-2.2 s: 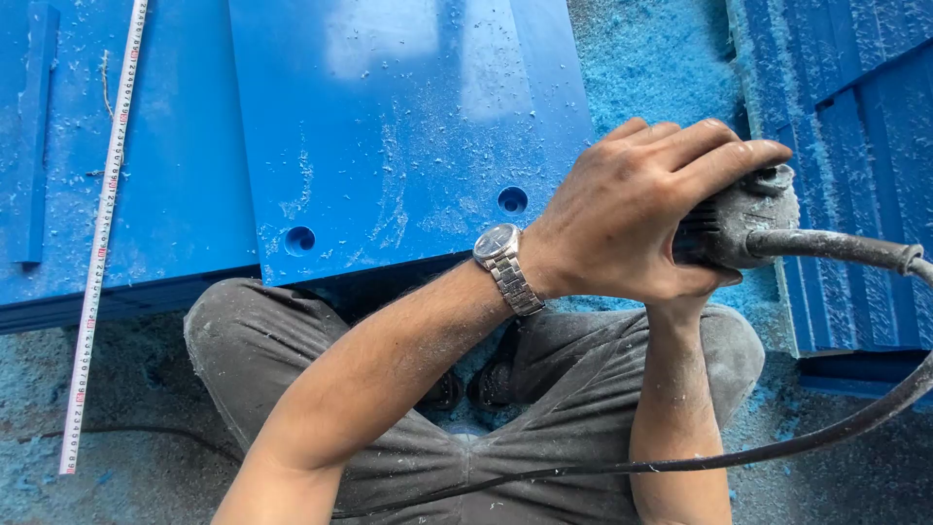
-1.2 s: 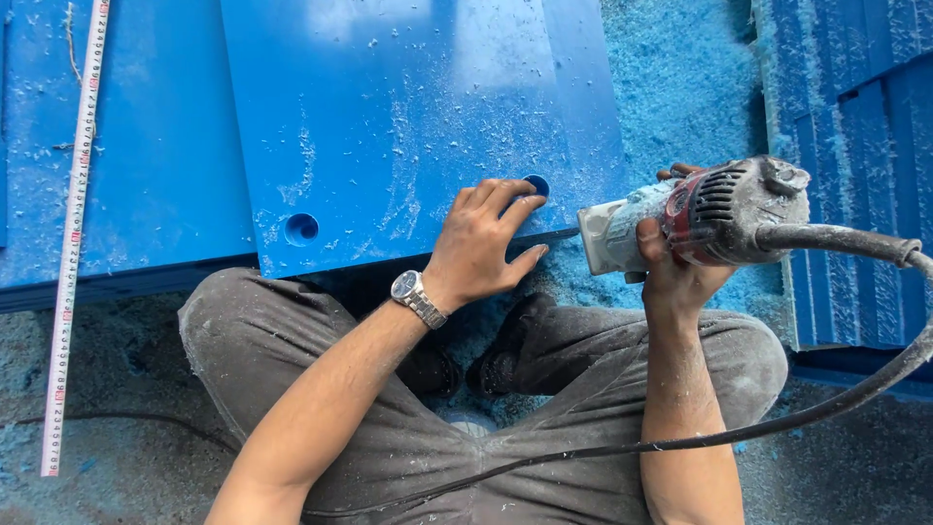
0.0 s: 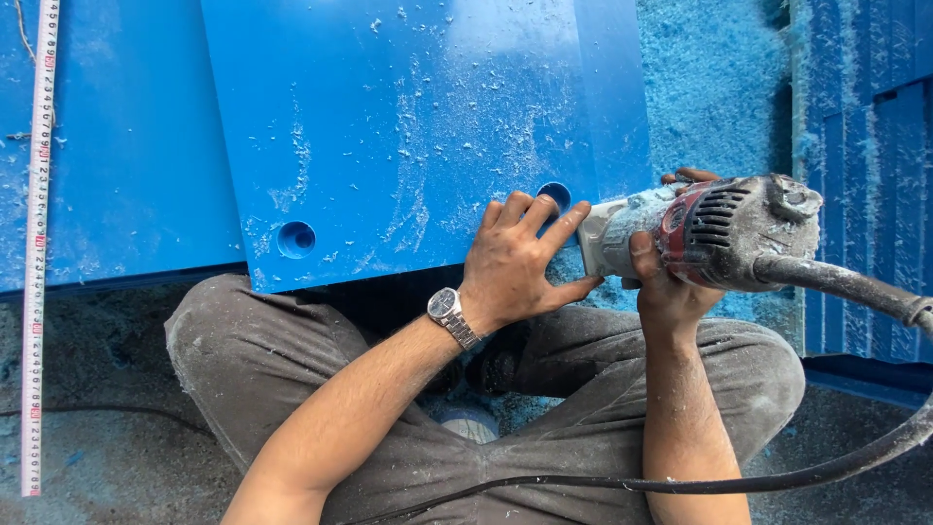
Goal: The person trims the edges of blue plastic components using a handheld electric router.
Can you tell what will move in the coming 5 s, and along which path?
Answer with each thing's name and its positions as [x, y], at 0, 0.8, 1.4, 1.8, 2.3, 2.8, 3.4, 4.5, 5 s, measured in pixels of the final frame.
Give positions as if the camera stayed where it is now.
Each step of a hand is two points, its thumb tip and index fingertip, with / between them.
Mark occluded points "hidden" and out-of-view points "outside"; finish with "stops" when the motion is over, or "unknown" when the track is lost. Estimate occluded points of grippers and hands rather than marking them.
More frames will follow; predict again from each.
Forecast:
handheld electric router with cord: [697, 233] [692, 234] [689, 234] [688, 232] [690, 233] [691, 226] [691, 212] [690, 177] [688, 165]
left hand: [597, 286]/[579, 206] [594, 281]/[578, 204] [591, 279]/[576, 203] [593, 278]/[575, 202] [562, 273]/[558, 226] [561, 274]/[562, 228] [565, 275]/[564, 232] stops
right hand: [633, 239]/[710, 195] [624, 235]/[697, 192] [620, 234]/[691, 197] [621, 231]/[716, 185] [621, 233]/[692, 195] [621, 226]/[694, 188] [626, 218]/[715, 181] [630, 191]/[722, 172] [626, 176]/[725, 152]

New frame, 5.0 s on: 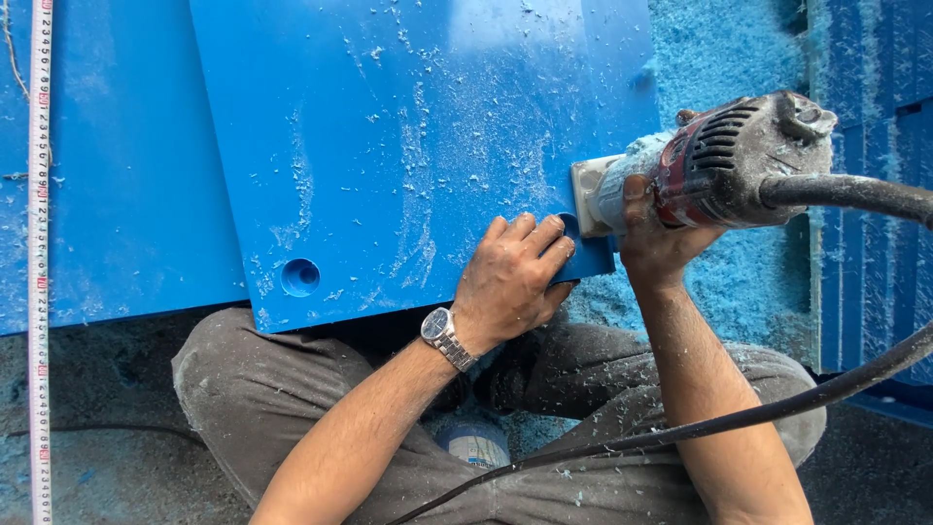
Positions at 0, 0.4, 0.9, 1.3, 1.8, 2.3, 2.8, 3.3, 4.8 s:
handheld electric router with cord: [694, 172] [693, 161] [689, 146] [687, 134] [685, 124] [682, 111] [681, 97] [683, 77] [683, 30]
left hand: [568, 291]/[568, 246] [568, 292]/[568, 248] [567, 294]/[569, 250] [569, 298]/[568, 254] [570, 300]/[569, 257] [570, 300]/[569, 260] [571, 304]/[568, 264] [573, 302]/[569, 266] [574, 310]/[575, 272]
right hand: [629, 184]/[733, 159] [630, 171]/[735, 146] [628, 161]/[725, 137] [627, 154]/[718, 133] [624, 140]/[714, 116] [620, 127]/[714, 108] [622, 113]/[699, 82] [623, 98]/[697, 74] [620, 58]/[674, 36]

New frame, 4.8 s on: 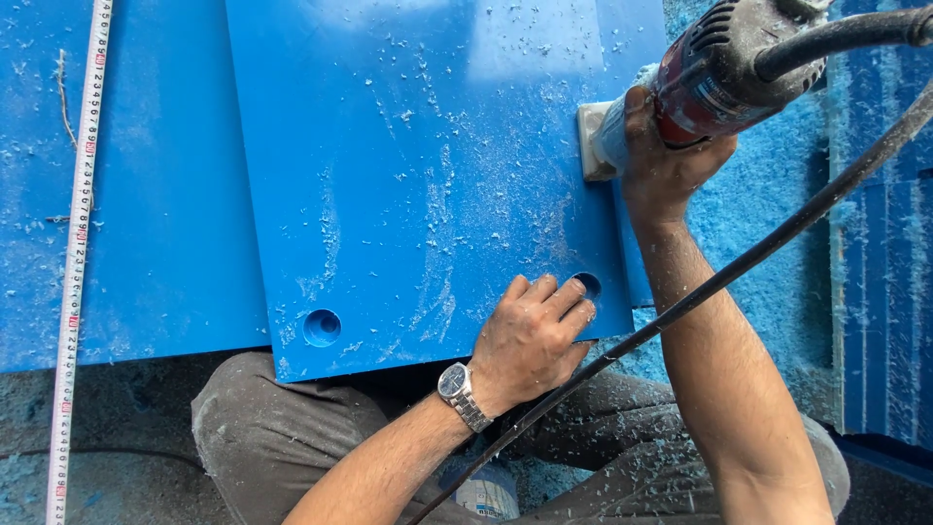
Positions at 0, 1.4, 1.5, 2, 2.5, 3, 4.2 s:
handheld electric router with cord: [692, 85] [689, 50] [688, 47] [693, 34] [690, 17] [679, 28] [705, 277]
blue plastic plate with four holes: [430, 160] [428, 158] [427, 157] [426, 150] [426, 151] [426, 161] [461, 309]
left hand: [586, 349]/[587, 311] [588, 348]/[581, 325] [587, 350]/[583, 325] [590, 360]/[584, 331] [588, 364]/[585, 331] [584, 376]/[580, 336] [493, 188]/[467, 146]
right hand: [632, 108]/[684, 89] [628, 72]/[674, 52] [627, 68]/[671, 51] [628, 54]/[672, 33] [626, 37]/[669, 17] [617, 47]/[666, 25] [651, 275]/[698, 252]

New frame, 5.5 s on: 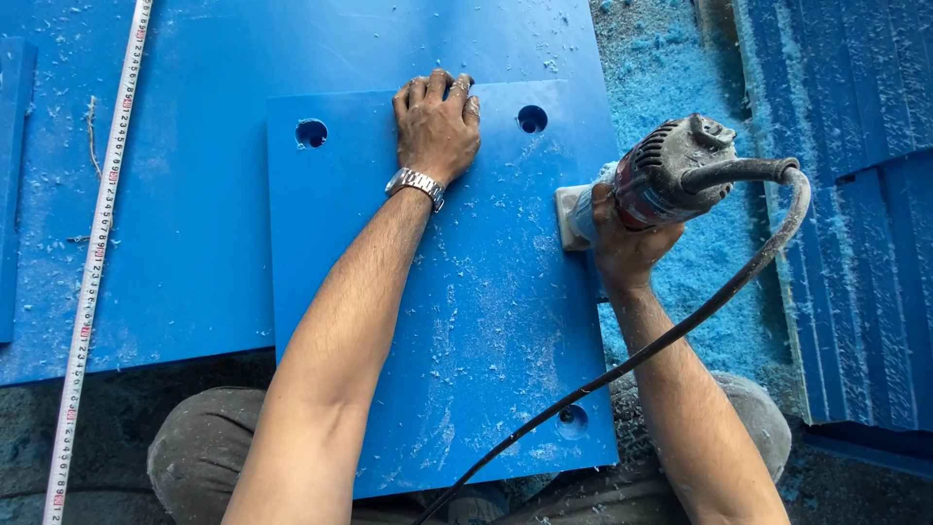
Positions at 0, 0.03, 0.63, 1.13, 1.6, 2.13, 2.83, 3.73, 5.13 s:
handheld electric router with cord: [646, 185] [645, 182] [649, 164] [646, 152] [647, 137] [646, 119] [650, 148] [648, 112] [649, 74]
right hand: [595, 193]/[635, 175] [594, 193]/[632, 174] [600, 175]/[638, 158] [594, 163]/[627, 148] [596, 146]/[635, 129] [596, 130]/[633, 115] [599, 158]/[629, 143] [596, 123]/[622, 110] [598, 89]/[626, 81]

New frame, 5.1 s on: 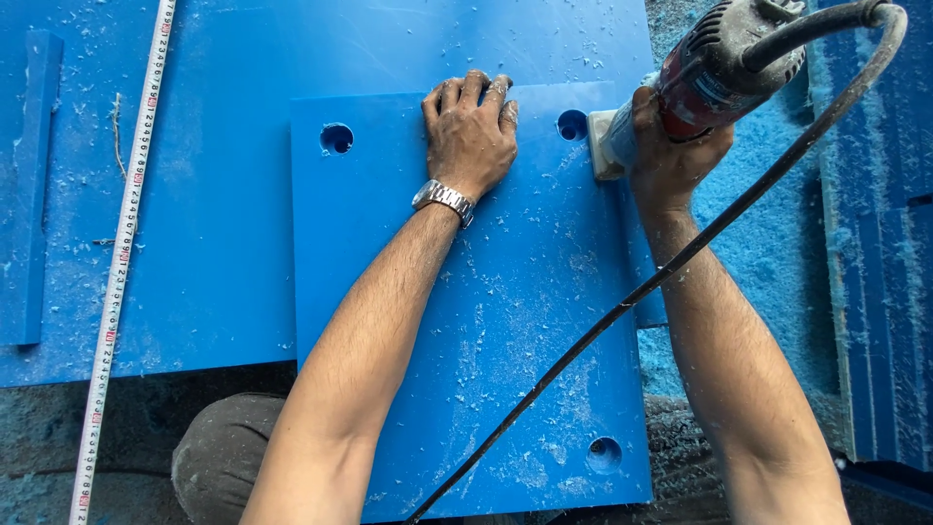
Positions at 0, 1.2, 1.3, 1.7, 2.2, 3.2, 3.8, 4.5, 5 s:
handheld electric router with cord: [695, 85] [692, 53] [691, 51] [689, 38] [686, 26] [678, 12] [698, 125] [691, 8] [901, 239]
blue plastic plate with four holes: [465, 286] [468, 288] [467, 289] [467, 290] [467, 292] [469, 296] [465, 297] [465, 305] [451, 316]
left hand: [513, 105]/[506, 82] [513, 105]/[508, 81] [512, 105]/[507, 81] [513, 106]/[508, 82] [513, 108]/[507, 84] [515, 111]/[509, 88] [514, 118]/[508, 93] [517, 125]/[511, 95] [612, 217]/[566, 173]
right hand: [639, 99]/[669, 91] [636, 65]/[675, 51] [632, 68]/[678, 46] [635, 56]/[681, 35] [633, 45]/[684, 19] [638, 21]/outside [643, 135]/[680, 120] [649, 16]/outside [884, 232]/[906, 197]

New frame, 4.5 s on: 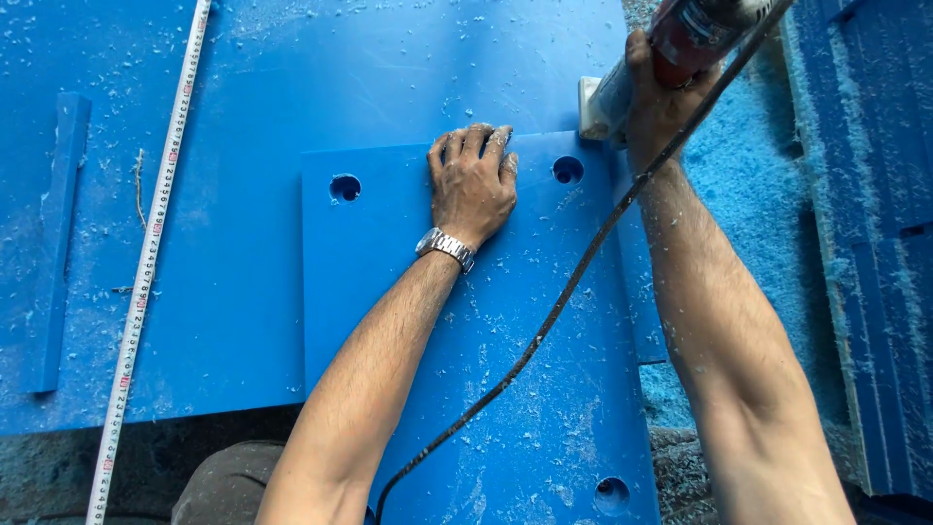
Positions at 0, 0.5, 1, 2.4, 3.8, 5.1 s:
handheld electric router with cord: [674, 47] [884, 263] outside [695, 322] [695, 314] [696, 297]
blue plastic plate with four holes: [466, 330] [453, 340] [460, 357] [413, 192] stops
left hand: [513, 156]/[507, 129] [608, 242]/[561, 200] [655, 389]/[655, 308] [596, 380]/[593, 283] [604, 368]/[595, 289] [580, 344]/[575, 304]
right hand: [635, 54]/[683, 36] [867, 256]/[886, 221] outside [649, 326]/[748, 302] [642, 314]/[715, 294] [643, 297]/[726, 281]

